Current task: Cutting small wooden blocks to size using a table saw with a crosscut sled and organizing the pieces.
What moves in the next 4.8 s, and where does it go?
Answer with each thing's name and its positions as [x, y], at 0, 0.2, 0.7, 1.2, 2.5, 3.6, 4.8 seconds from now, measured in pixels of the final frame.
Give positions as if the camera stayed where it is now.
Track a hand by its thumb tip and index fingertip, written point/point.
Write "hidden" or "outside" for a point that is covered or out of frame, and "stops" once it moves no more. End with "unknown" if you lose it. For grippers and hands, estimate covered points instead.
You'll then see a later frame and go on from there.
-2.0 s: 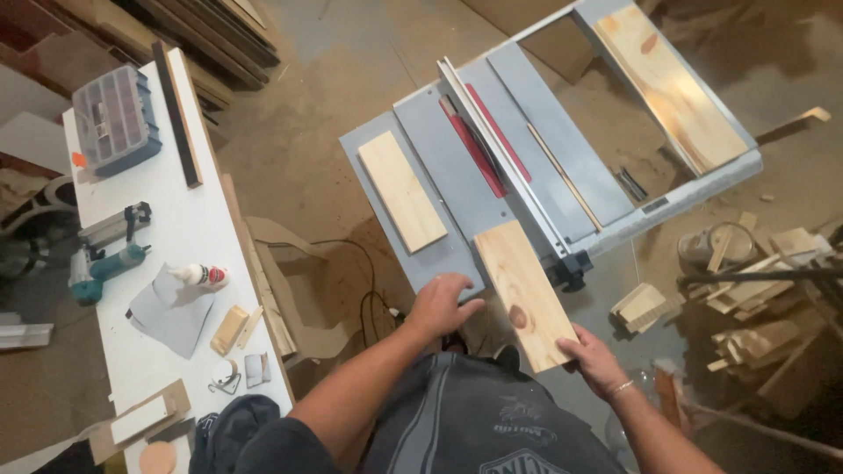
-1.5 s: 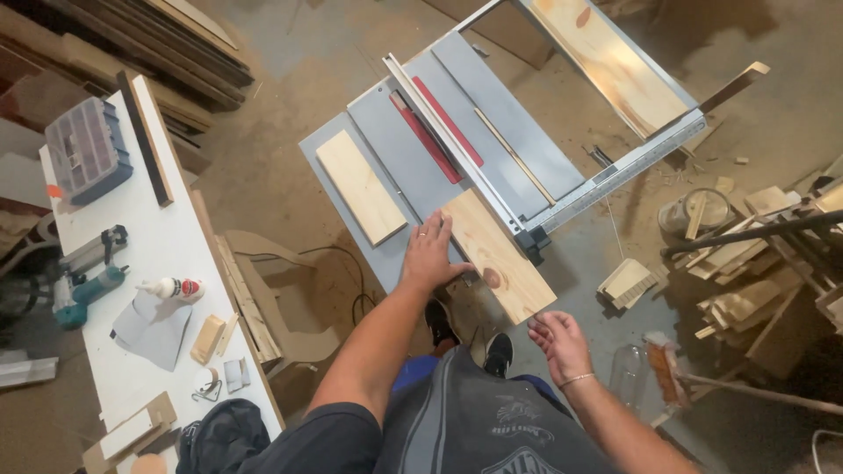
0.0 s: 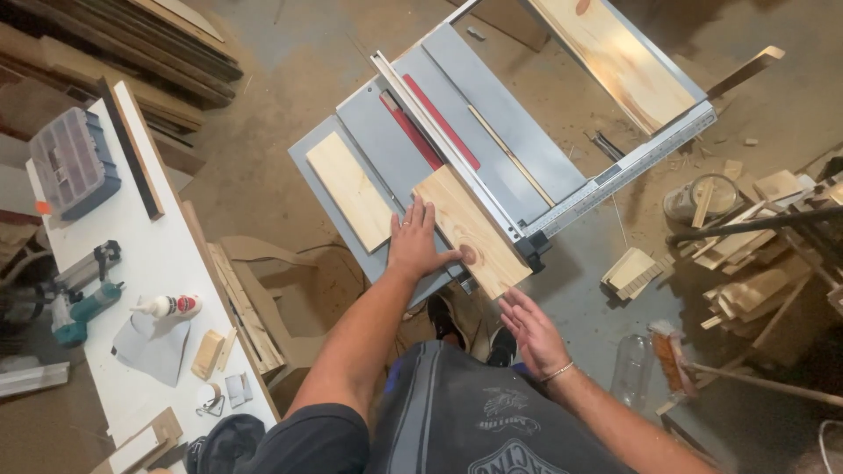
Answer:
pine board with dark knot: [472, 232] [470, 230] [463, 224] [454, 215] [429, 184] [416, 163] [400, 149]
left hand: [466, 258]/[431, 205] [463, 256]/[429, 203] [458, 252]/[424, 199] [451, 242]/[417, 190] [427, 210]/[396, 161] [412, 190]/[383, 145] [435, 213]/[409, 163]
right hand: [516, 307]/[512, 287] [513, 306]/[510, 285] [506, 299]/[503, 279] [496, 287]/[493, 270] [468, 250]/[468, 235] [454, 229]/[455, 215] [436, 222]/[431, 206]

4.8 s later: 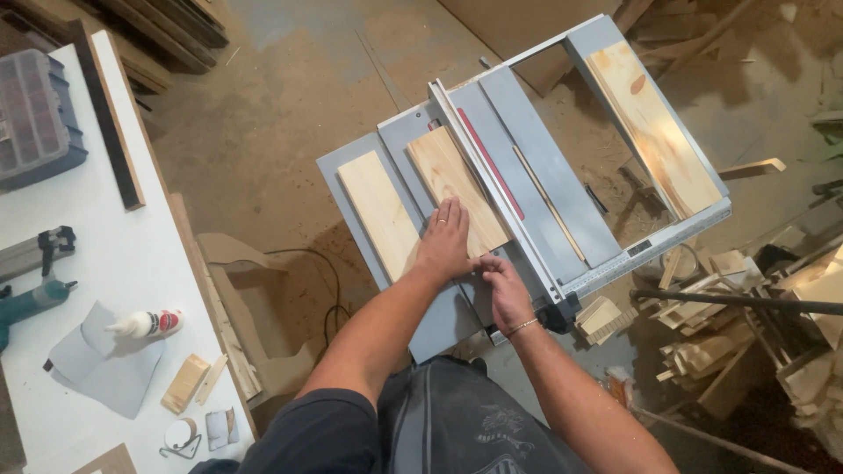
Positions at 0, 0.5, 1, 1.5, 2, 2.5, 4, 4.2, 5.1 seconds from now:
pine board with dark knot: [457, 194] [451, 183] [442, 170] [434, 157] [423, 137] [387, 122] [406, 183] [409, 200] [415, 218]
plain pale wooden board: [382, 217] [382, 217] [382, 217] [382, 217] [382, 217] [382, 217] [388, 259] [390, 280] [388, 281]
left hand: [486, 267]/[463, 209] [475, 253]/[455, 198] [466, 242]/[448, 188] [456, 228]/[441, 174] [445, 201]/[427, 150] [405, 185]/[387, 137] [429, 245]/[407, 198] [431, 266]/[408, 219] [430, 283]/[415, 235]
right hand: [483, 274]/[479, 257] [473, 266]/[466, 253] [457, 253]/[450, 242] [444, 239]/[440, 226] [429, 230]/[426, 217] [498, 286]/[504, 301] [503, 354]/[503, 366] [537, 251]/[538, 262] [439, 112]/[443, 108]

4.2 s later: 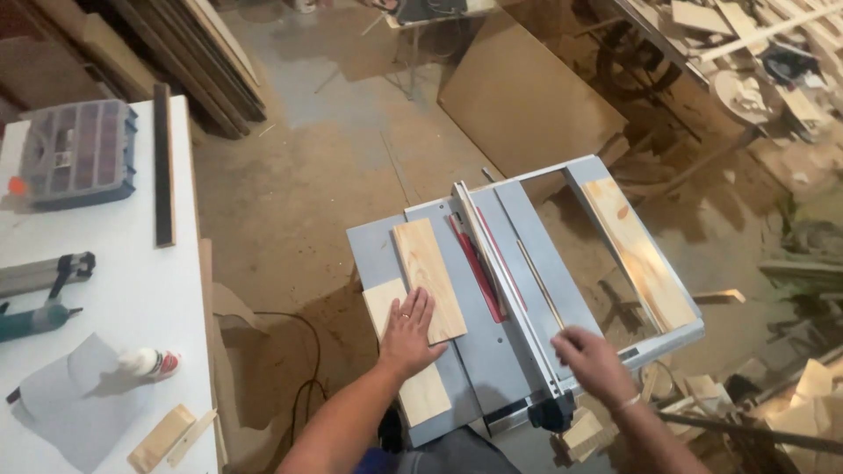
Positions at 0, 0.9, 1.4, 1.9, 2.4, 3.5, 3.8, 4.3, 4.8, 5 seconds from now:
pine board with dark knot: [429, 280] [433, 298] stops
thin wooden strip: [481, 257] [482, 260] [482, 264] [482, 261] [477, 199] [564, 346] [575, 363] [569, 346] [516, 375] [427, 404]
thin wooden strip: [540, 286] [540, 286] [540, 286] [540, 286] [540, 286] [591, 349] [605, 368] [585, 355] [504, 430] outside
left hand: [447, 343]/[432, 296] [442, 361]/[433, 312] [441, 362]/[432, 313] [440, 360]/[432, 314] [445, 357]/[433, 309] [444, 318]/[426, 285] [408, 316]/[382, 306] [398, 398]/[388, 391] [456, 463]/[445, 390] [401, 390]/[426, 392]
right hand: [550, 340]/[549, 352] [466, 211]/[468, 208] [461, 207]/[467, 210] [466, 211]/[471, 213] [474, 148]/[476, 155] [536, 293]/[542, 283] [548, 316]/[547, 301] [588, 401]/[604, 397] [540, 461]/[544, 451] [457, 451]/[451, 443]

